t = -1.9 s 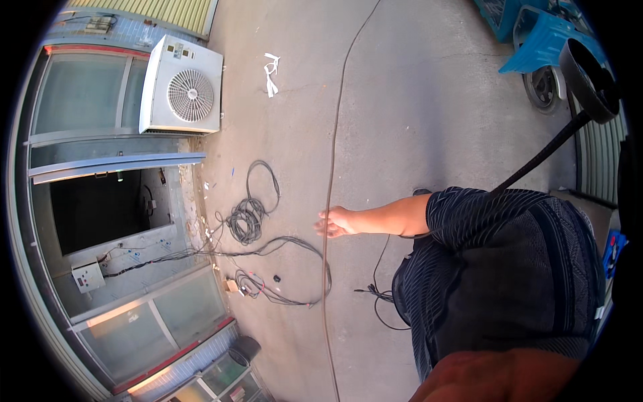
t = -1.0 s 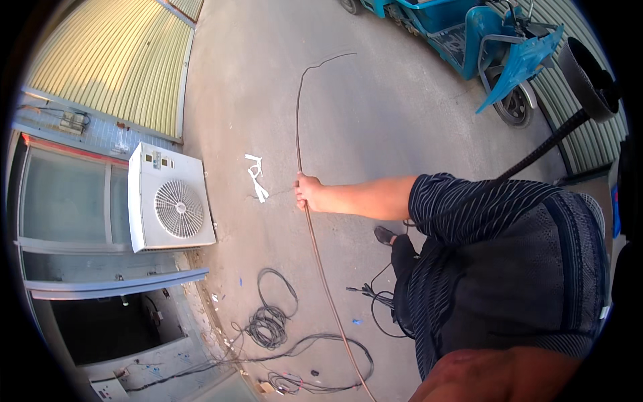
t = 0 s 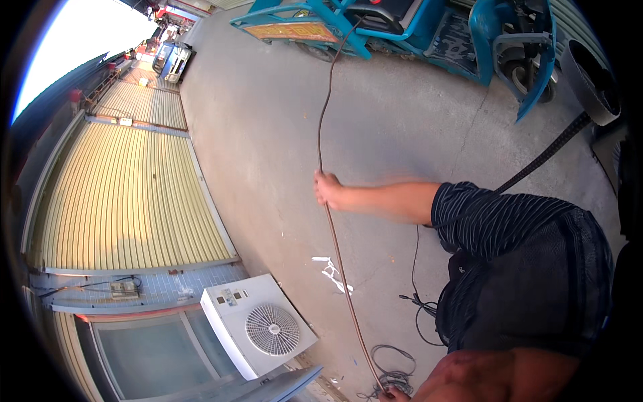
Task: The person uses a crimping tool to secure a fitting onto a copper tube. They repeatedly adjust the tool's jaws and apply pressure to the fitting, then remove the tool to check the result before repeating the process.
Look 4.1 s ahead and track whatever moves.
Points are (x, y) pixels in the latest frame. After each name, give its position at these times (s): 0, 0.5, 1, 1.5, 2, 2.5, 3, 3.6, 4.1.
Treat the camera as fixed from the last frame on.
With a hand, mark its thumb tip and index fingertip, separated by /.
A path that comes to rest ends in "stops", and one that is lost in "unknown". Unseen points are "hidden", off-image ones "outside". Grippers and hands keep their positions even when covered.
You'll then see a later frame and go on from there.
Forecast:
long copper tube: (338, 256) (336, 199) (466, 73) (575, 30) (570, 29) (570, 46) (576, 35) hidden hidden
left hand: (379, 367)/(383, 370) (371, 297)/(380, 304) (433, 154)/(442, 170) (542, 98)/(540, 123) (531, 122)/(530, 143) (533, 150)/(531, 167) (550, 96)/(546, 107) unknown
right hand: (316, 170)/(316, 181) (309, 82)/(314, 96) unknown

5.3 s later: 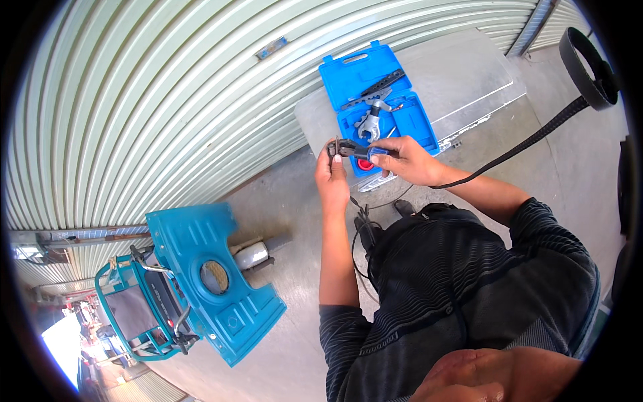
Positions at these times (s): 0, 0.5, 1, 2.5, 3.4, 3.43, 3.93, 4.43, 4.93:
long copper tube: (338, 166) (352, 148) (362, 144) (368, 133) (373, 142) (373, 143) (366, 176) (347, 162) (344, 180)
black tube cutter with blue knob: (360, 151) (375, 133) (387, 135) (395, 123) (400, 136) (399, 137) (347, 165) (370, 159) (352, 156)
left hand: (337, 158)/(334, 144) (351, 141)/(348, 125) (361, 136)/(359, 122) (368, 124)/(367, 114) (376, 139)/(381, 137) (377, 143)/(382, 141) (364, 169)/(370, 168) (354, 161)/(358, 161) (349, 175)/(353, 172)
right hand: (374, 161)/(369, 153) (396, 142)/(399, 145) (401, 151)/(402, 133) (410, 135)/(415, 123) (408, 150)/(413, 131) (408, 153)/(413, 133) (327, 176)/(324, 166) (393, 175)/(400, 156) (370, 153)/(363, 156)

